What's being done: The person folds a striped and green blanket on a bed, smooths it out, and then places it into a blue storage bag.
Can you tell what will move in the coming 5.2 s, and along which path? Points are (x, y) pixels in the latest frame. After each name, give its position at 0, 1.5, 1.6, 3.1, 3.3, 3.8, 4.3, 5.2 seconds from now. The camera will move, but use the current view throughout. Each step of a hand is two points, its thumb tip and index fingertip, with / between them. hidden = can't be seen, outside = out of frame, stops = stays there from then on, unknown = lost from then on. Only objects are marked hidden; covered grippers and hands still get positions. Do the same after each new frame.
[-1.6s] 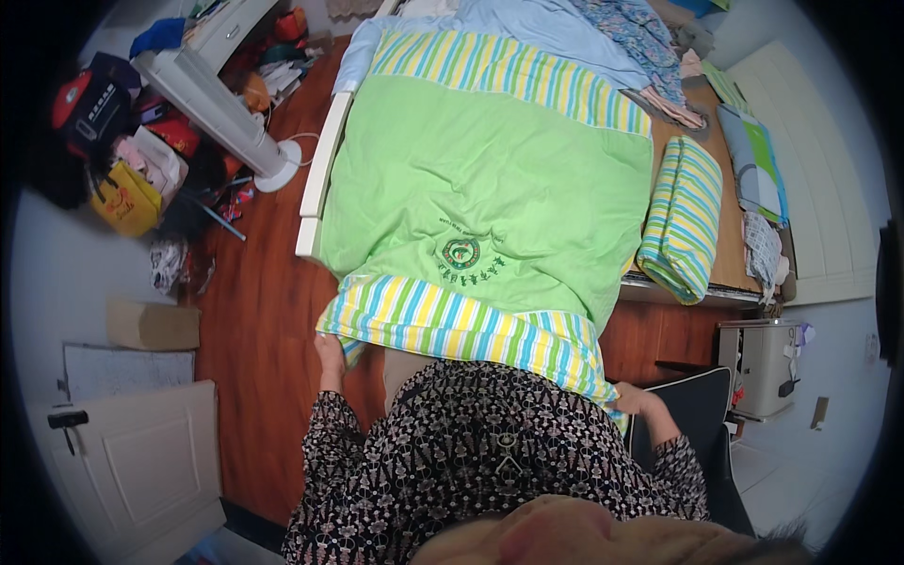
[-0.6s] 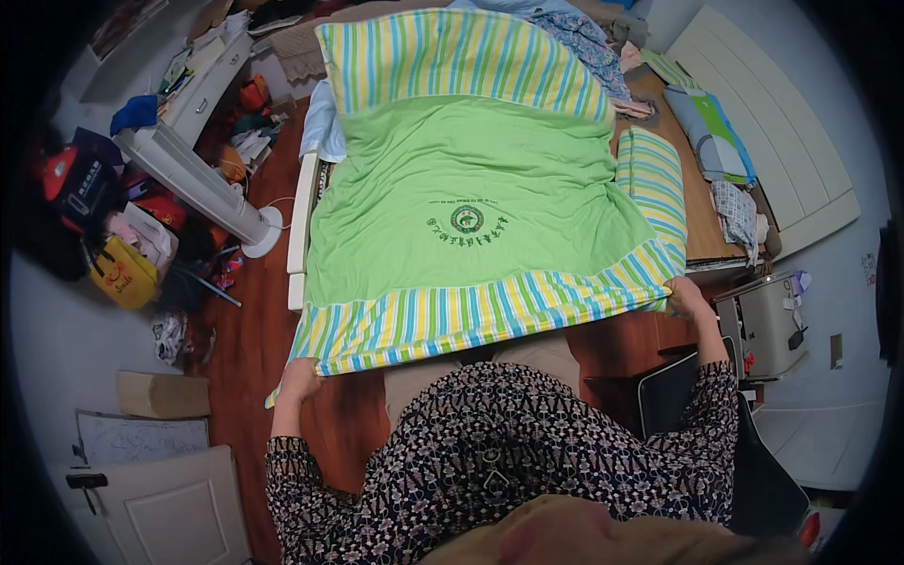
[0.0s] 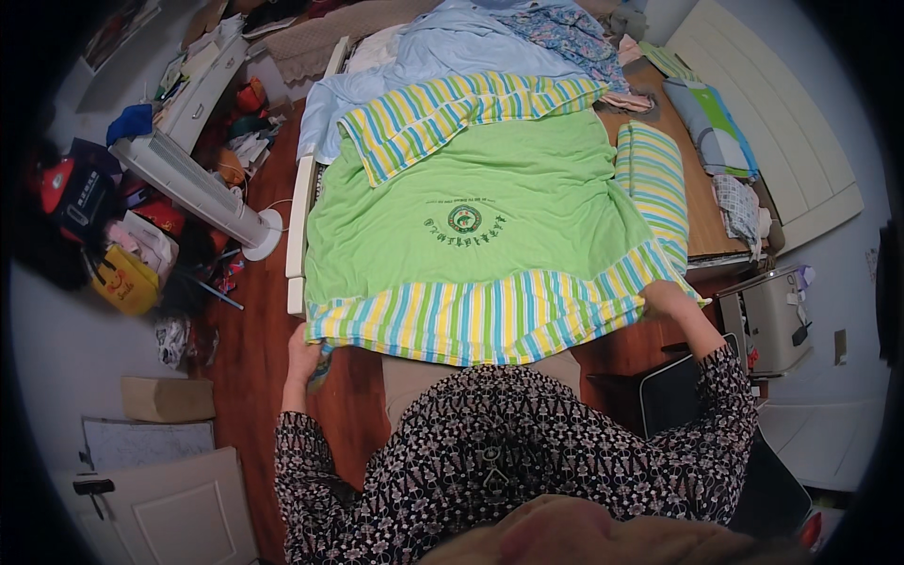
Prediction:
green and striped blanket: (473, 219) (460, 197) (450, 160) (445, 259) (430, 258) (415, 247) stops
left hand: (321, 334)/(322, 326) (256, 257)/(250, 247) (218, 238)/(213, 232) (258, 376)/(259, 360) (247, 360)/(249, 342) (305, 273)/(267, 255) (363, 302)/(367, 303) (357, 309)/(361, 309)
right hand: (648, 316)/(646, 302) (676, 204)/(679, 197) (696, 157)/(700, 156) (605, 331)/(599, 321) (488, 310)/(479, 290) (383, 318)/(363, 297) (411, 335)/(391, 312) (435, 253)/(412, 248)

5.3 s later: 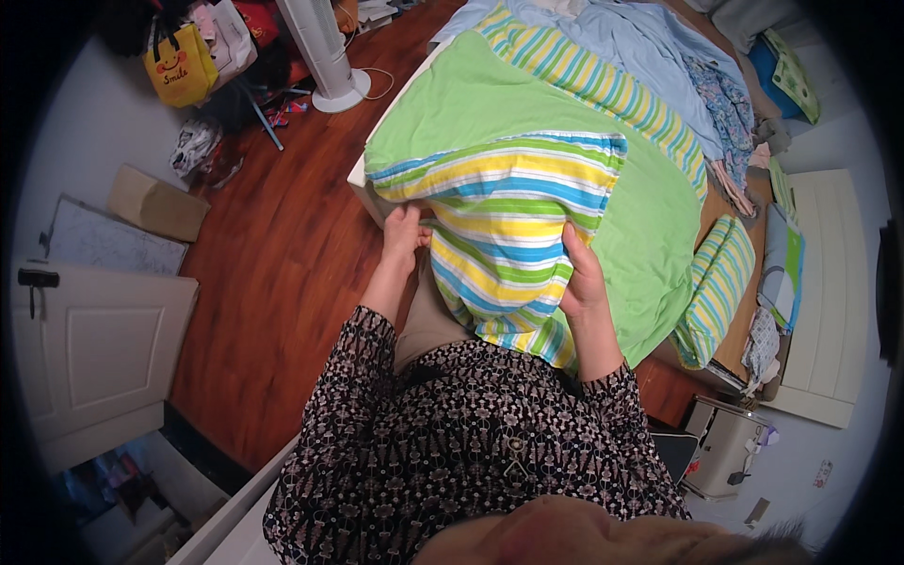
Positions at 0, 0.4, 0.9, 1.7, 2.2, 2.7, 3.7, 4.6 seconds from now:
green and striped blanket: (540, 198) (540, 199) (541, 197) (541, 203) (545, 202) (551, 206) (551, 221) (545, 227)
left hand: (416, 198)/(422, 207) (401, 191)/(391, 164) (379, 172)/(383, 163) (444, 255)/(466, 246) (471, 241)/(486, 236) (440, 275)/(443, 254) (240, 212)/(256, 201) unknown
right hand: (567, 226)/(541, 203) (560, 246)/(536, 219) (548, 254)/(527, 226) (514, 266)/(476, 261) (496, 261)/(493, 257) (479, 293)/(469, 288) (548, 350)/(547, 312) (638, 401)/(635, 395)

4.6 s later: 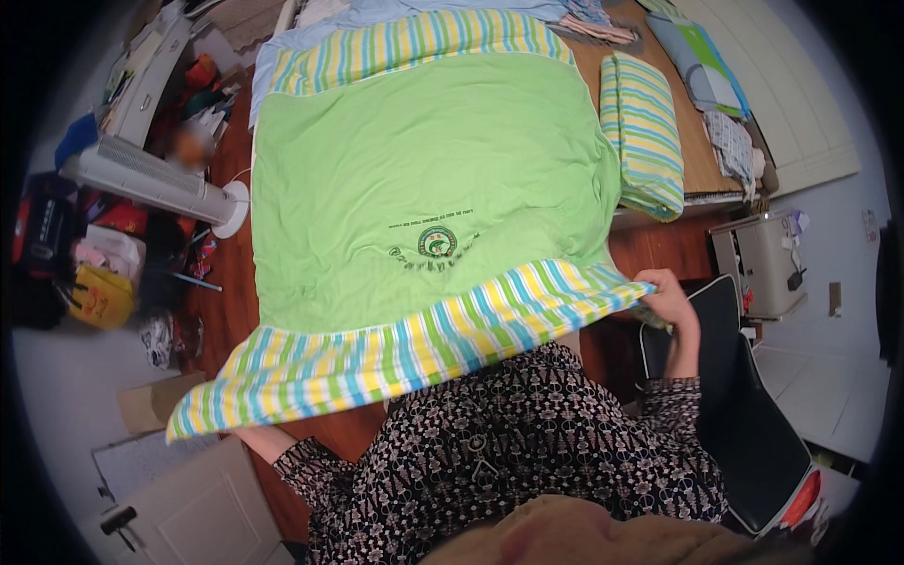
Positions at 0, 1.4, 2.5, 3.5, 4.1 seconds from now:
green and striped blanket: (435, 205) (404, 204) (369, 170) (388, 169) (397, 171)
right hand: (638, 296)/(631, 292) (683, 247)/(661, 228) (387, 198)/(369, 186) (415, 318)/(402, 309) (445, 296)/(456, 285)

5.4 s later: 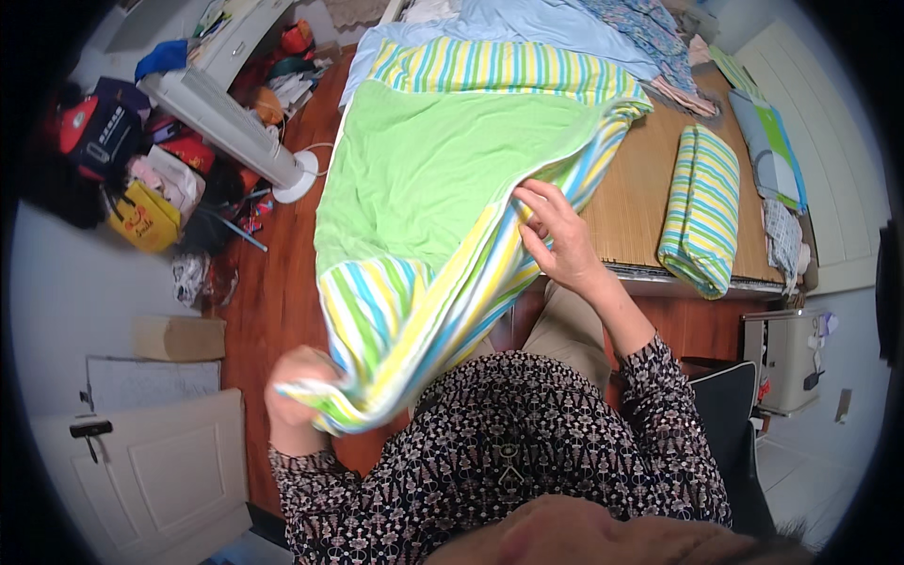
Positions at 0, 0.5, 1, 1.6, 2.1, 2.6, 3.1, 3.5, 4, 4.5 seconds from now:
green and striped blanket: (459, 198) (446, 223) (439, 210) (560, 256) (523, 229) (517, 222) (537, 215) (521, 223) (500, 231) (506, 244)
left hand: (317, 397)/(336, 372) (465, 460)/(483, 449) (491, 483)/(511, 470) (466, 482)/(510, 457) (271, 209)/(267, 176) (302, 165)/(296, 145) (485, 296)/(476, 272) (431, 329)/(420, 325) (399, 365)/(388, 366) (439, 393)/(425, 392)
right hand: (530, 225)/(517, 195) (530, 208)/(509, 202) (433, 243)/(409, 248) (720, 228)/(736, 204) (700, 286)/(707, 261) (490, 270)/(497, 264) (483, 297)/(483, 284) (591, 267)/(593, 235) (609, 251)/(604, 241) (562, 170)/(558, 168)

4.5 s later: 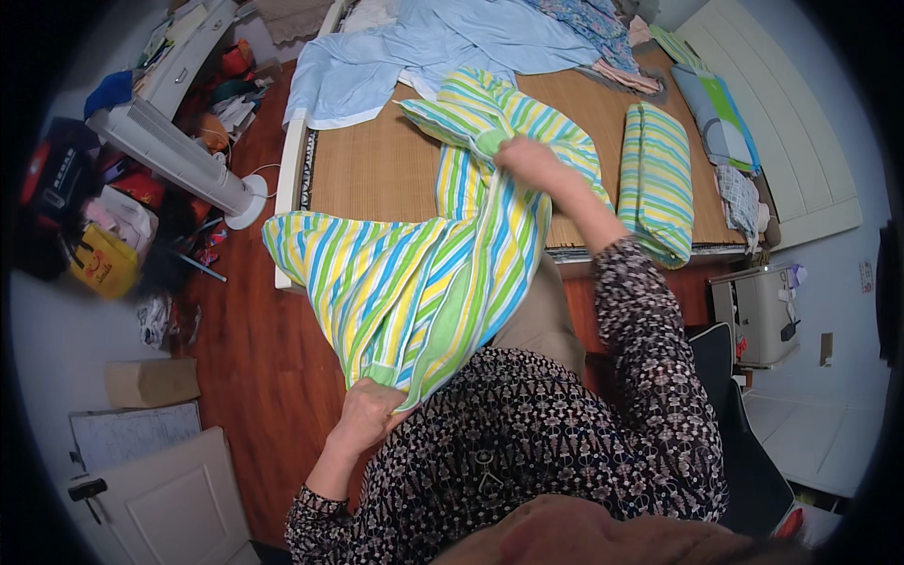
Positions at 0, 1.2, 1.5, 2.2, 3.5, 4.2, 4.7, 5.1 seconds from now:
green and striped blanket: (459, 247) (463, 249) (468, 245) (477, 243) (471, 241) (512, 145) (456, 253) (484, 254)
left hand: (413, 405)/(399, 407) (411, 411)/(396, 416) (408, 409)/(394, 412) (402, 403)/(384, 407) (399, 396)/(392, 388) (203, 91)/(189, 77) (329, 335)/(316, 307) (517, 314)/(512, 255)
right hand: (508, 166)/(504, 165) (526, 194)/(530, 189) (529, 214)/(533, 214) (565, 233)/(560, 236) (566, 183)/(565, 178) (728, 202)/(729, 203) (586, 265)/(593, 262) (551, 303)/(558, 294)

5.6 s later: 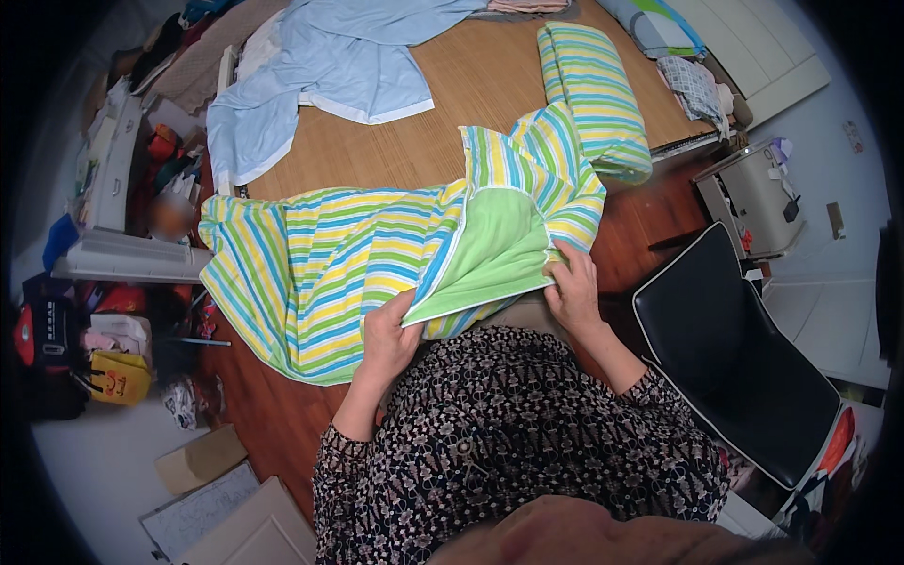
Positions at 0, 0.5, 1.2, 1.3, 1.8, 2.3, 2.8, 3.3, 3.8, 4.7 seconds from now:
green and striped blanket: (417, 254) (415, 263) (390, 271) (387, 272) (388, 273) (360, 146) (419, 239) (419, 237) (439, 200) (437, 231)
left hand: (422, 311)/(424, 287) (486, 337)/(494, 317) (498, 350)/(507, 338) (499, 353)/(506, 340) (495, 343)/(502, 326) (256, 165)/(252, 144) (476, 319)/(477, 308) (456, 328)/(455, 309) (408, 317)/(403, 289) (298, 265)/(290, 272)
right hand: (554, 282)/(552, 270) (621, 231)/(619, 218) (485, 174)/(474, 175) (469, 193)/(457, 197) (500, 165)/(491, 160) outside (620, 217)/(624, 208) (607, 183)/(604, 180) (760, 41)/(743, 34) (711, 187)/(703, 192)

